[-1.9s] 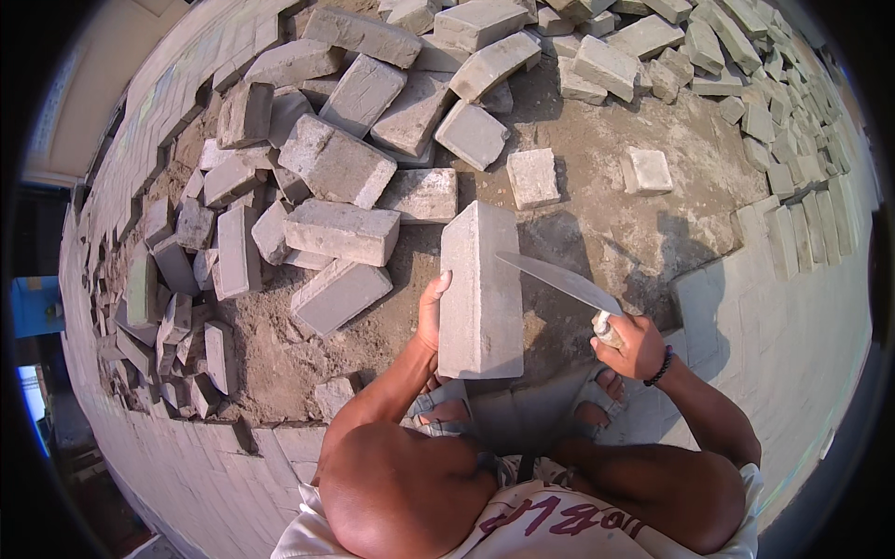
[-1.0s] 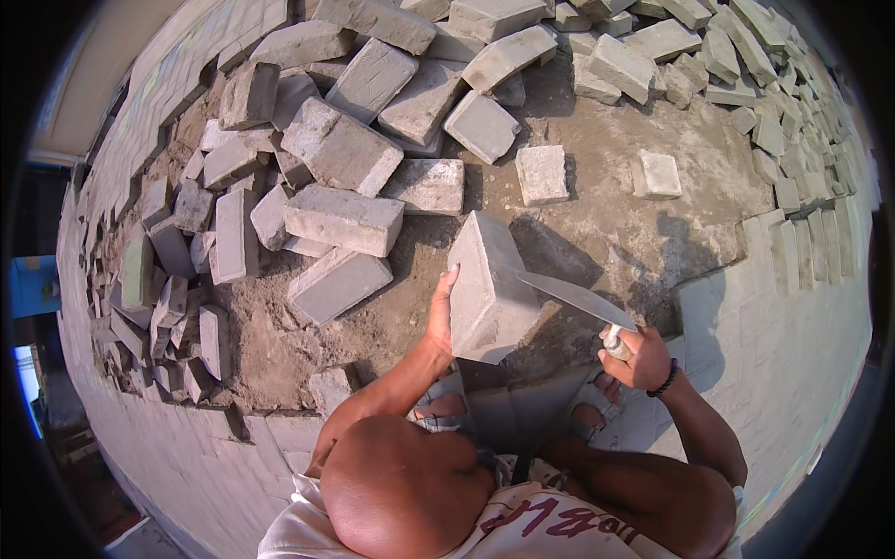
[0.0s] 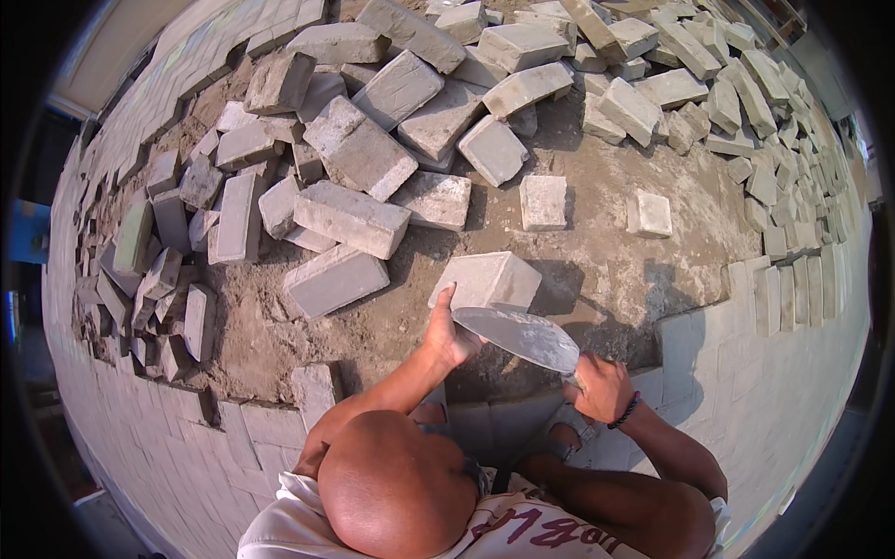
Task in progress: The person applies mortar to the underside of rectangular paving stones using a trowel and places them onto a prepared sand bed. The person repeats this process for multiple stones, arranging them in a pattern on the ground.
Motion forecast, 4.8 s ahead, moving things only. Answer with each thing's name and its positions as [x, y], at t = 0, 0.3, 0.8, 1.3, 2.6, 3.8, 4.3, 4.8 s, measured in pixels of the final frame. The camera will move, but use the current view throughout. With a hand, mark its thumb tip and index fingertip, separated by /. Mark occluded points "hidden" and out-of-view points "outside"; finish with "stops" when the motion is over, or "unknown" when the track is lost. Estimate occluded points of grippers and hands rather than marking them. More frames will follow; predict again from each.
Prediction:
steel trowel with wooden handle: [531, 344] [620, 275] [603, 266] [602, 269] [665, 369] [670, 424] [698, 372] [688, 331]
gray rectangular paving stone: [485, 286] [486, 308] [491, 322] [534, 316] [499, 313] [790, 301] [784, 295] [784, 295]
left hand: [455, 285]/[481, 287] [454, 288]/[483, 295] [461, 303]/[484, 310] [514, 310]/[508, 288] [498, 332]/[513, 272] [770, 299]/[786, 306] [628, 299]/[639, 272] [485, 193]/[451, 163]
right hand: [572, 382]/[574, 358] [603, 346]/[609, 330] [585, 331]/[587, 326] [556, 347]/[566, 326] [656, 427]/[669, 417] [651, 445]/[653, 445] [673, 401]/[673, 396] [663, 379]/[664, 369]

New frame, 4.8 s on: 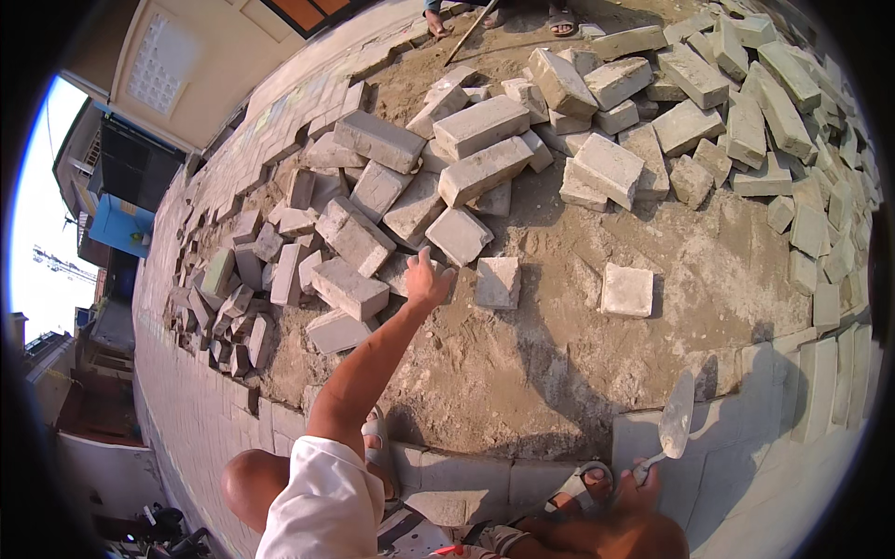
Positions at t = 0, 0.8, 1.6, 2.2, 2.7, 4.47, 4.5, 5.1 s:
steel trowel with wooden handle: [674, 426] [635, 423] [582, 363] [527, 393] [508, 393] [520, 398] [521, 401] [536, 384]
gray rectangular paving stone: [485, 170] [529, 281] [509, 371] [502, 378] [498, 378] [468, 407] stops
left hand: [451, 273]/[424, 248] [501, 301]/[511, 258] [497, 398]/[469, 364] [488, 408]/[461, 378] [485, 410]/[456, 378] [438, 440]/[423, 407] [439, 440]/[425, 407] [420, 398]/[445, 418]
right hand: [624, 477]/[633, 465] [596, 474]/[604, 463] [566, 434]/[579, 419] [555, 454]/[565, 437] [542, 448]/[552, 433] [526, 457]/[536, 451] [526, 458]/[535, 452] [540, 442]/[547, 436]

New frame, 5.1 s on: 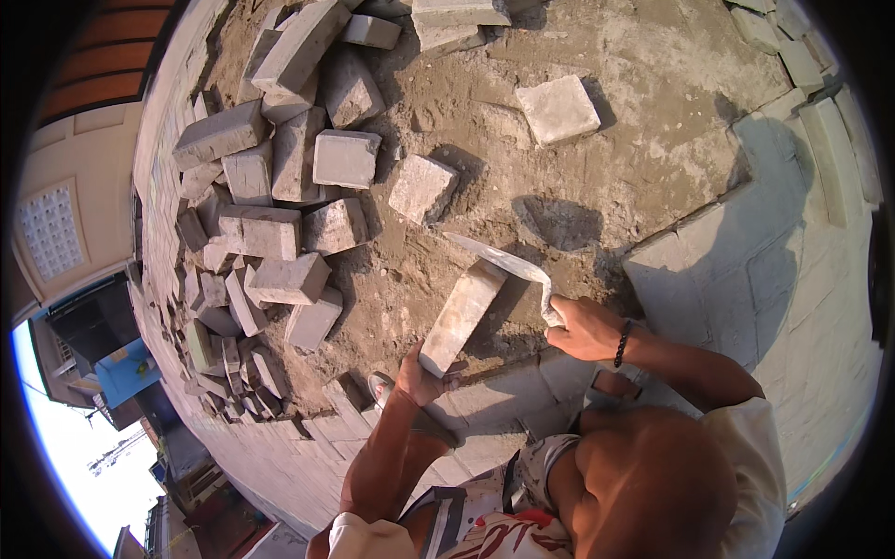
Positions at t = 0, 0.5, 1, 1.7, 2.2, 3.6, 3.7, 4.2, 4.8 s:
steel trowel with wooden handle: [515, 267] [497, 295] [559, 267] [534, 288] [544, 271] [511, 289] [530, 277] [498, 318] [531, 237]
gray rectangular paving stone: [463, 317] [461, 318] [479, 315] [498, 320] [499, 328] [499, 328] [502, 325] [473, 303] [473, 304]
left hand: [416, 338]/[452, 342] [420, 339]/[445, 335] [428, 335]/[426, 320] [475, 357]/[429, 331] [488, 355]/[465, 338] [491, 350]/[465, 332] [492, 349]/[459, 331] [487, 357]/[435, 324] [488, 352]/[435, 313]
right hand: [552, 330]/[558, 318] [544, 350]/[548, 333] [591, 318]/[595, 301] [587, 331]/[591, 310] [575, 327]/[581, 307] [557, 346]/[561, 319] [579, 330]/[583, 306] [568, 357]/[575, 336] [581, 282]/[585, 266]

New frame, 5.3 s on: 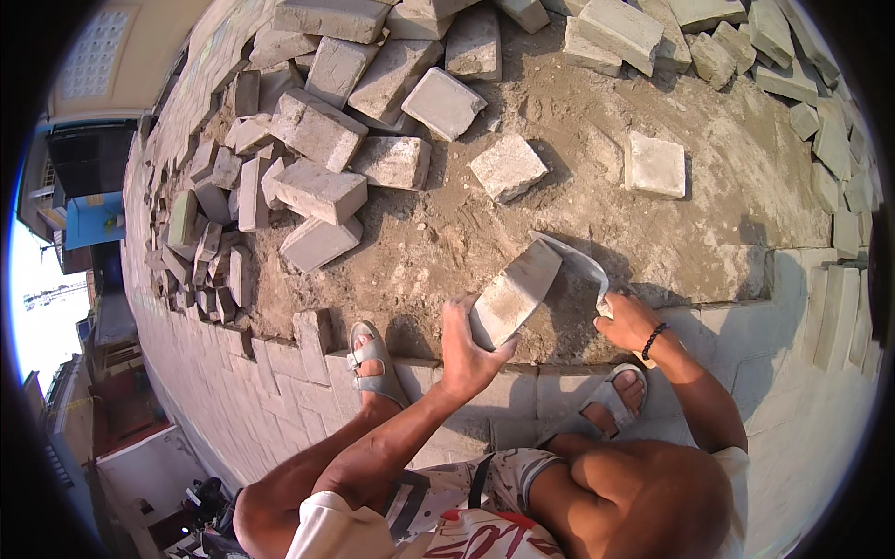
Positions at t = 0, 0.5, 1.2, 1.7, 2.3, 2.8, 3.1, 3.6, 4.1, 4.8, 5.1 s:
steel trowel with wooden handle: [580, 266] [538, 334] [590, 203] [583, 240] [583, 265] [581, 273] [619, 263] [651, 227] [670, 219] [726, 289] [763, 359]
gray rectangular paving stone: [515, 293] [535, 257] [543, 247] [539, 266] [525, 286] [515, 290] [540, 309] [535, 315] [526, 296] [613, 326] [669, 339]
left hand: [514, 339]/[476, 295] [548, 295]/[499, 261] [553, 286]/[502, 250] [546, 301]/[498, 259] [497, 278]/[501, 275] [481, 285]/[522, 279] [531, 321]/[501, 285] [495, 324]/[522, 294] [505, 308]/[558, 311] [562, 313]/[599, 287] [698, 372]/[696, 334]
right hand: [601, 319]/[610, 308] [607, 381]/[611, 361] [646, 274]/[653, 255] [645, 313]/[653, 292] [595, 330]/[603, 325] [600, 329]/[605, 315] [652, 333]/[659, 313] [655, 289]/[662, 271] [652, 297]/[657, 290] [688, 319]/[671, 299] [723, 368]/[715, 344]

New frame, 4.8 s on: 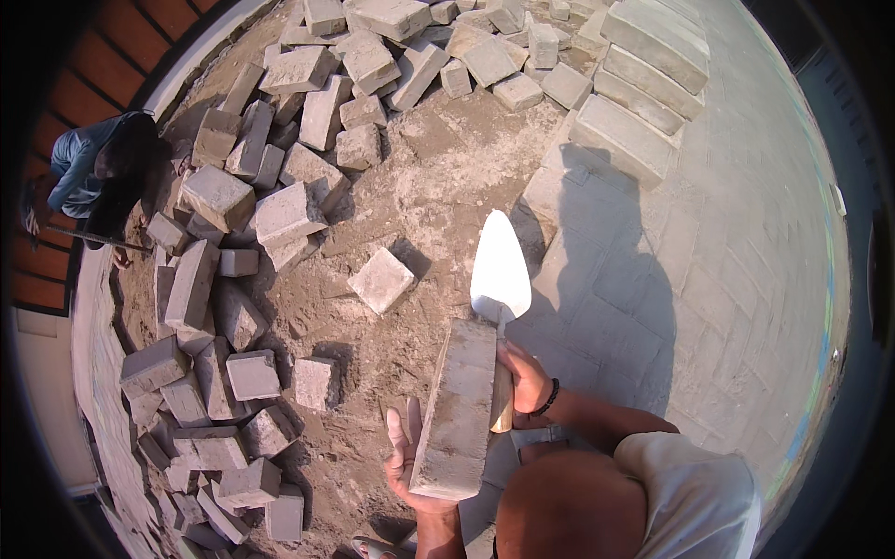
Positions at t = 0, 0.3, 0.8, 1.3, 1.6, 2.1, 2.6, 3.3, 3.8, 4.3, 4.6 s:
steel trowel with wooden handle: [501, 286] [587, 275] [717, 253] [712, 177] [710, 176] [522, 290] [463, 306] [448, 347] [402, 399] [393, 396] [397, 413]
gray rectangular paving stone: [456, 408] [503, 367] [632, 237] [618, 135] [623, 141] stops
gray rectangular paving stone: [249, 484] [249, 484] [249, 484] [249, 484] [249, 484] [249, 484] [252, 482] [300, 514] [361, 460] stops
left hand: [389, 452]/[398, 413] [449, 422]/[456, 382] [609, 189]/[619, 195] [621, 124]/[583, 115] [606, 137]/[567, 122] [422, 360]/[403, 340] [267, 476]/[283, 488] [288, 527]/[282, 529] [383, 485]/[331, 480] [394, 479]/[339, 481] [406, 487]/[353, 482]
right hand: [495, 342]/[475, 344] [561, 329]/[538, 323] [682, 269]/[682, 261] [675, 186]/[676, 181] [675, 185]/[675, 178] [505, 362]/[499, 343] [477, 374]/[471, 356] [474, 403]/[469, 391] [457, 435]/[451, 413] [438, 418]/[435, 400] [449, 432]/[446, 413]

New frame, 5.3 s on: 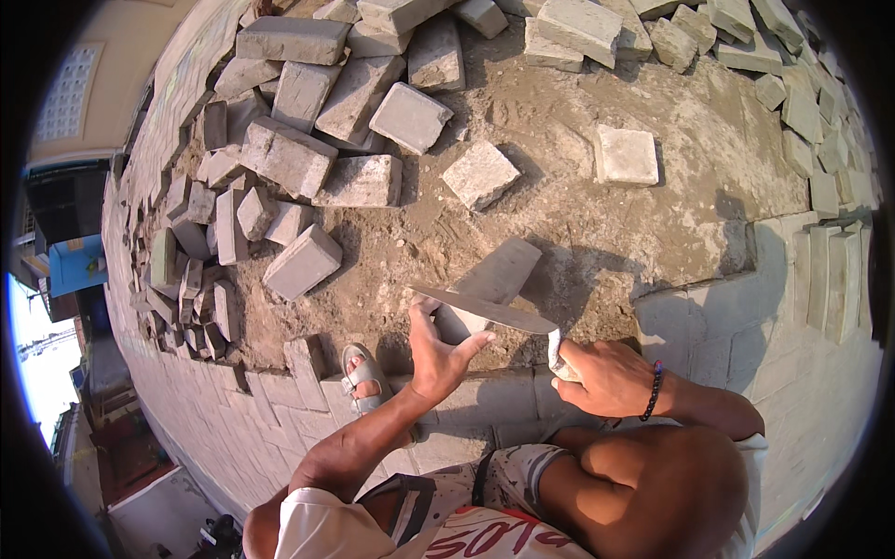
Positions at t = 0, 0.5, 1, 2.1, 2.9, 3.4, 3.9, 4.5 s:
steel trowel with wooden handle: [501, 314] [569, 264] [551, 252] [542, 268] [523, 284] [517, 295] [565, 263] [541, 256]
gray rectangular paving stone: [487, 289] [493, 293] [486, 299] [482, 308] [466, 321] [456, 326] [470, 305] [464, 299]
left hand: [490, 339]/[441, 300] [486, 340]/[433, 300] [465, 358]/[426, 304] [463, 368]/[425, 317] [434, 339]/[414, 316] [404, 332]/[432, 343] [427, 321]/[393, 295] [439, 334]/[396, 290]
right hand: [564, 374]/[574, 350] [588, 319]/[596, 306] [580, 319]/[588, 303] [575, 331]/[583, 314] [543, 346]/[551, 337] [528, 357]/[536, 351] [577, 338]/[585, 325] [559, 333]/[567, 317]

